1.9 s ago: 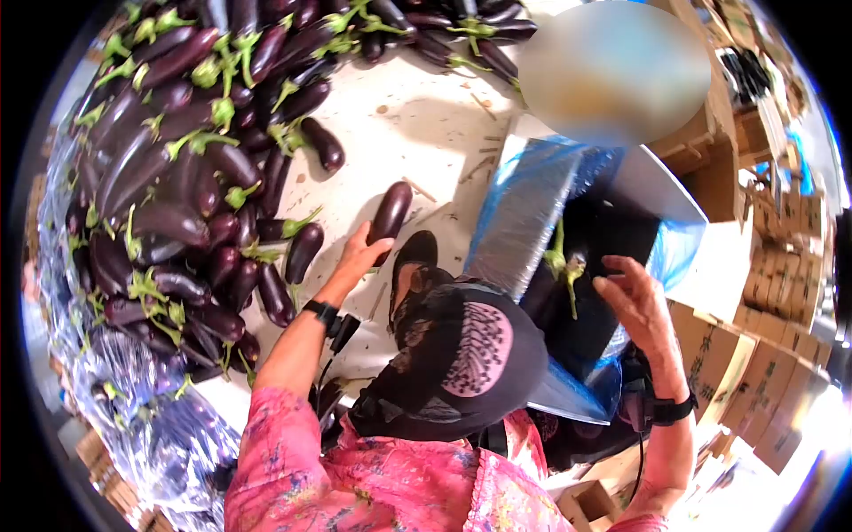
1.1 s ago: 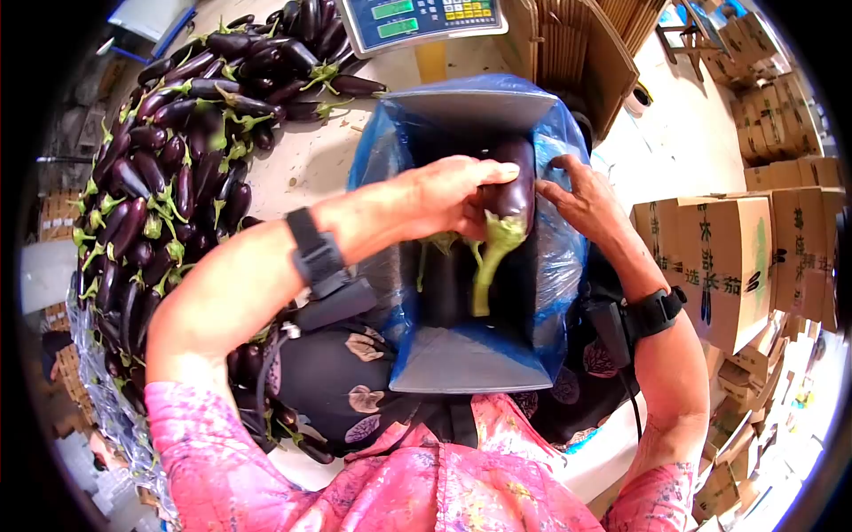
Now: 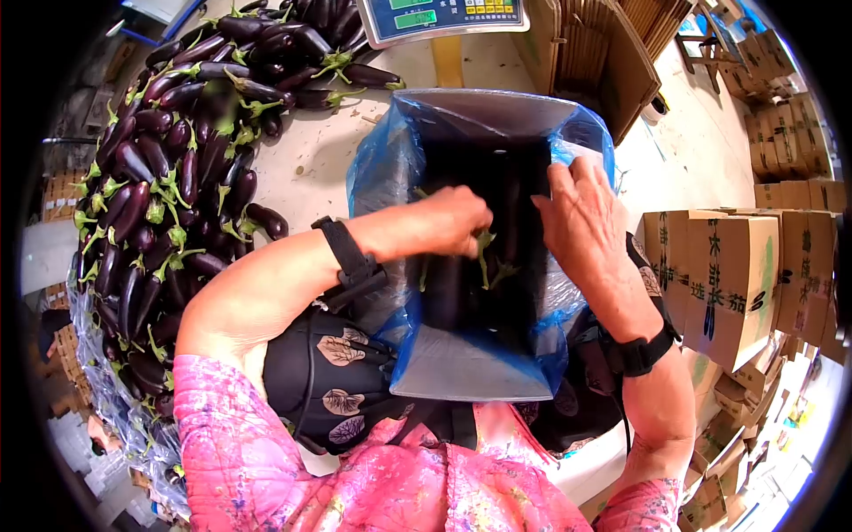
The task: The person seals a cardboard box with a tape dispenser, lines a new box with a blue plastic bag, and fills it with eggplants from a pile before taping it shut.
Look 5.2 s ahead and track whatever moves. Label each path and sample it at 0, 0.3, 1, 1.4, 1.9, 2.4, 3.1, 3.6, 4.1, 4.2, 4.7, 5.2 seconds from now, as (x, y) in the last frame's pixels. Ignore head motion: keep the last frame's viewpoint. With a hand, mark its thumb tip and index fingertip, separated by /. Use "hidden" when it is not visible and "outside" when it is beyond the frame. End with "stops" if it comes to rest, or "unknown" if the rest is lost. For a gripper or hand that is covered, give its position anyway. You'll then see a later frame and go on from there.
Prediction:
purple eggplant with a thick stem: (506, 206) (506, 192) (451, 213) (451, 213) (451, 213) (451, 213) (451, 213) (451, 213) (451, 213) (451, 213) hidden hidden
plump dark eggplant with a thin stem: hidden hidden (145, 374) (145, 374) (141, 369) (142, 357) (501, 271) (498, 270) (494, 282) stops
dark eggplant with a long curved stem: hidden hidden hidden hidden hidden hidden (301, 355) (301, 355) (296, 325) (260, 306) (439, 241) (441, 201)
left hand: (475, 254)/(483, 229) (496, 260)/(494, 257) (155, 304)/(162, 292) (214, 370)/(207, 366) (151, 359)/(142, 380) (139, 384)/(153, 347) (305, 223)/(321, 165) (276, 340)/(272, 329) (312, 335)/(289, 317) (287, 309)/(261, 289) (305, 243)/(326, 185) (314, 338)/(316, 328)
right hand: (542, 202)/(555, 181) (511, 247)/(515, 239) (486, 271)/(493, 257) (478, 283)/(493, 278) (511, 280)/(511, 271) (410, 288)/(428, 278) (478, 289)/(509, 247) (490, 298)/(481, 224) (489, 298)/(483, 223) (467, 276)/(479, 221) (421, 236)/(444, 196) (432, 177)/(434, 183)

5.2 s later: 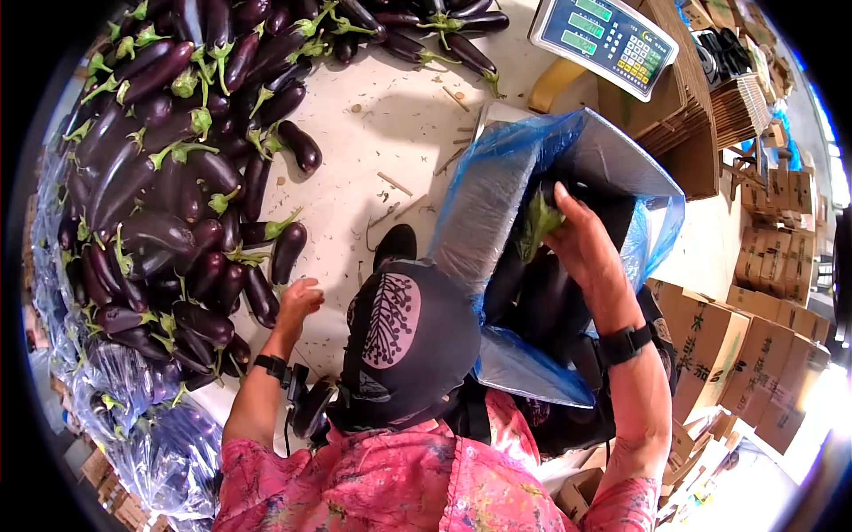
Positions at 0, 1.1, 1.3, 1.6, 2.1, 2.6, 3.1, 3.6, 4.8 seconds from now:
dark eggplant with a long curved stem: (543, 210) (541, 209) (542, 212) (546, 208) (595, 238) (602, 202) (580, 206) (581, 196) (577, 193)
left hand: (318, 292)/(318, 281) (344, 318)/(349, 311) (346, 319)/(347, 313) (314, 284)/(314, 273) (565, 240)/(621, 196) (575, 211)/(600, 176) (549, 211)/(574, 177) (552, 203)/(568, 176) (323, 226)/(311, 202)
right hand: (559, 189)/(542, 191) (560, 204)/(549, 190) (560, 214)/(559, 199) (548, 204)/(552, 189) (627, 216)/(597, 208) (615, 248)/(636, 225) (587, 254)/(605, 229) (554, 274)/(580, 250) (577, 291)/(593, 252)

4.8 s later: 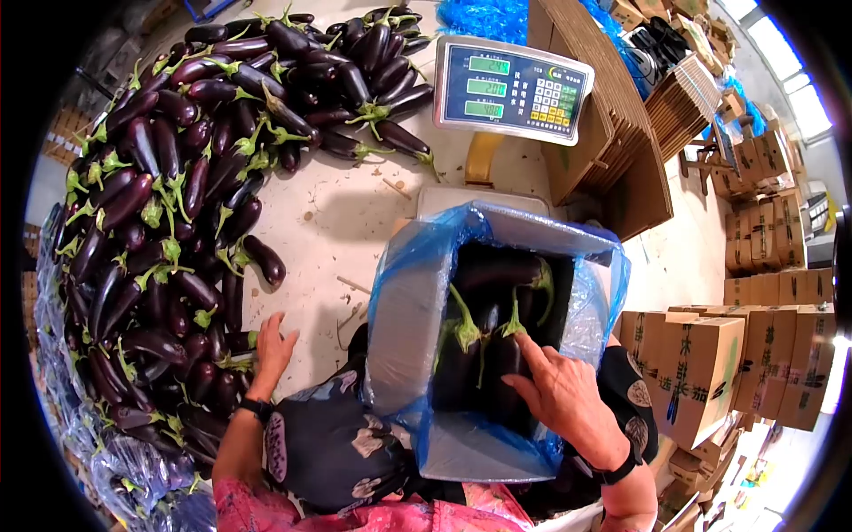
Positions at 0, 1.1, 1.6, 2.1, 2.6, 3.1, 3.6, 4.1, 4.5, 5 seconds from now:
plump dark eggplant with a thin stem: (506, 375) (506, 375) (506, 375) (506, 375) (510, 379) (523, 385) (529, 374) stops
glossy purple eggplant with a straight stem: hidden (283, 299) (436, 301) (507, 327) (497, 321) (498, 339) stops
left hand: (294, 335)/(280, 314) (281, 309)/(282, 278) (444, 311)/(456, 208) (535, 330)/(527, 247) (536, 315)/(495, 248) (510, 342)/(498, 279) (517, 330)/(507, 273) (499, 346)/(506, 311) (459, 237)/(453, 202) (463, 228)/(463, 203)
right hand: (511, 380)/(523, 337) (516, 382)/(518, 342) (532, 350)/(534, 321) (507, 352)/(508, 327) (534, 372)/(519, 357) (530, 376)/(525, 363) (494, 407)/(503, 395) (558, 378)/(566, 354) (604, 325)/(618, 291) (602, 263)/(614, 230)

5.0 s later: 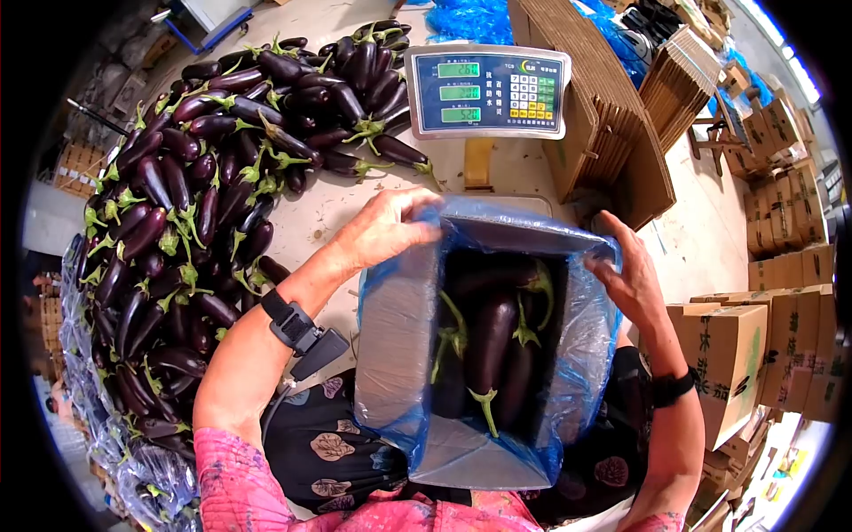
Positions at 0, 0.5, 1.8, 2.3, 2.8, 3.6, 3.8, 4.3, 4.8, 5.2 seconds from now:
blue plastic liner bag: (490, 339) (496, 364) (503, 369) (506, 392) (515, 388) (543, 351) (538, 352) (506, 352) (487, 343) (486, 339)
left hand: (438, 237)/(441, 212) (406, 334)/(422, 325) (412, 423)/(427, 395) (441, 444)/(444, 432) (439, 465)/(426, 443) (562, 415)/(555, 411) (590, 371)/(610, 323) (497, 290)/(508, 287) (514, 351)/(520, 341) (500, 269)/(495, 250)
right hand: (596, 259)/(606, 223) (590, 338)/(589, 330) (552, 469)/(557, 472) (544, 502)/(532, 503) (567, 477)/(561, 458) (526, 448)/(569, 371) (540, 383)/(537, 371) (564, 402)/(549, 384) (502, 278)/(483, 259) (500, 345)/(500, 325)

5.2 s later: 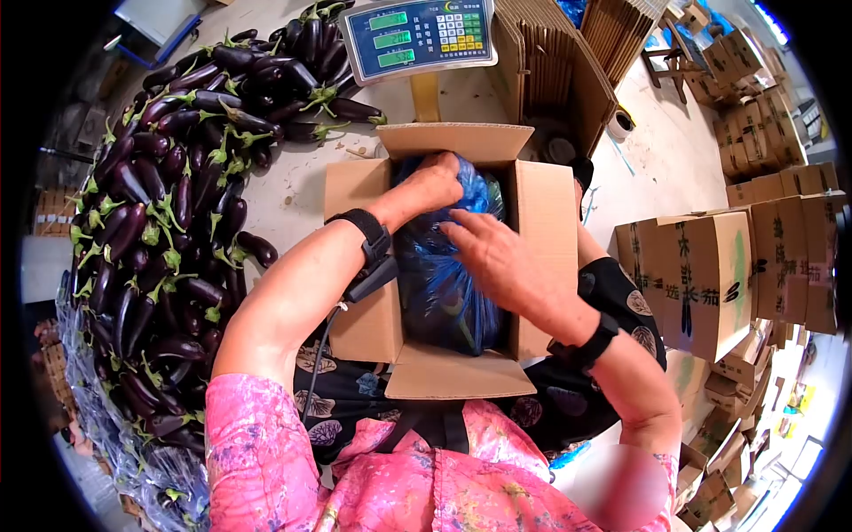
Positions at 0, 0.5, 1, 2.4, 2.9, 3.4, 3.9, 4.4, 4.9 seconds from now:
brown cardboard box: (451, 261) (451, 261) (451, 261) (450, 260) (427, 261) (421, 252) (442, 234) stops
left hand: (451, 185)/(446, 171) (419, 215)/(448, 184) (403, 216)/(404, 210) (438, 311)/(454, 215) (432, 311)/(458, 218) (362, 176)/(351, 143) (449, 137)/(433, 90) (462, 172)/(454, 123) (464, 174)/(459, 126)
right hand: (455, 247)/(452, 228) (429, 234)/(431, 225) (425, 254)/(429, 235) (469, 324)/(477, 284) (474, 361)/(523, 277) (454, 340)/(450, 289) (427, 327)/(436, 256) (449, 346)/(460, 268) (622, 281)/(633, 240)

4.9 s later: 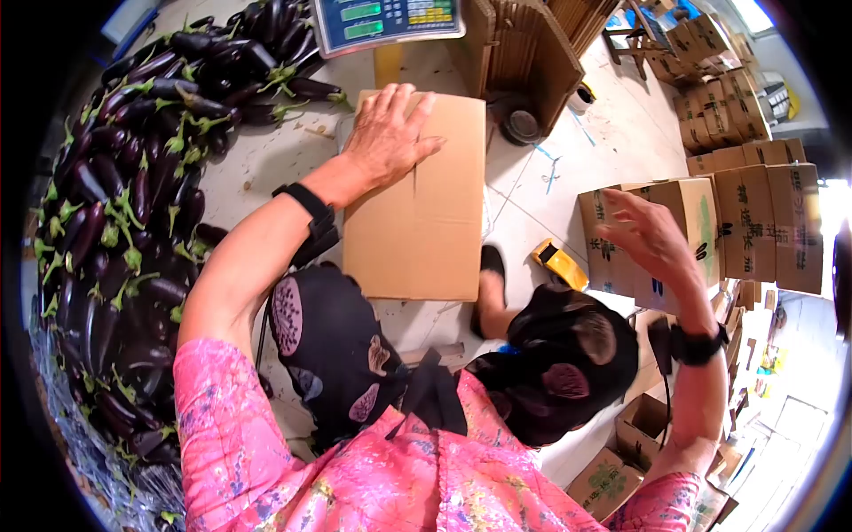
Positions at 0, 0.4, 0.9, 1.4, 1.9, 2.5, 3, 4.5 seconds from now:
brown cardboard box: (415, 198) (414, 197) (410, 196) (417, 195) (417, 195) (417, 195) (417, 195) (413, 172)
yellow tape dispenser: (560, 266) (560, 266) (557, 257) (554, 145) (455, 120) (410, 158) (408, 166) (411, 157)
left hand: (435, 140)/(430, 93) (437, 118)/(431, 87) (435, 115)/(431, 88) (471, 85)/(454, 58) (415, 87)/(417, 118) (273, 170)/(279, 184) (345, 184)/(342, 190) (421, 121)/(413, 81)
right hand: (602, 236)/(608, 197) (568, 230)/(579, 211) (552, 266)/(568, 254) (535, 183)/(552, 134) (470, 177)/(481, 117) (447, 175)/(443, 137) (448, 181)/(437, 142) (455, 172)/(442, 137)

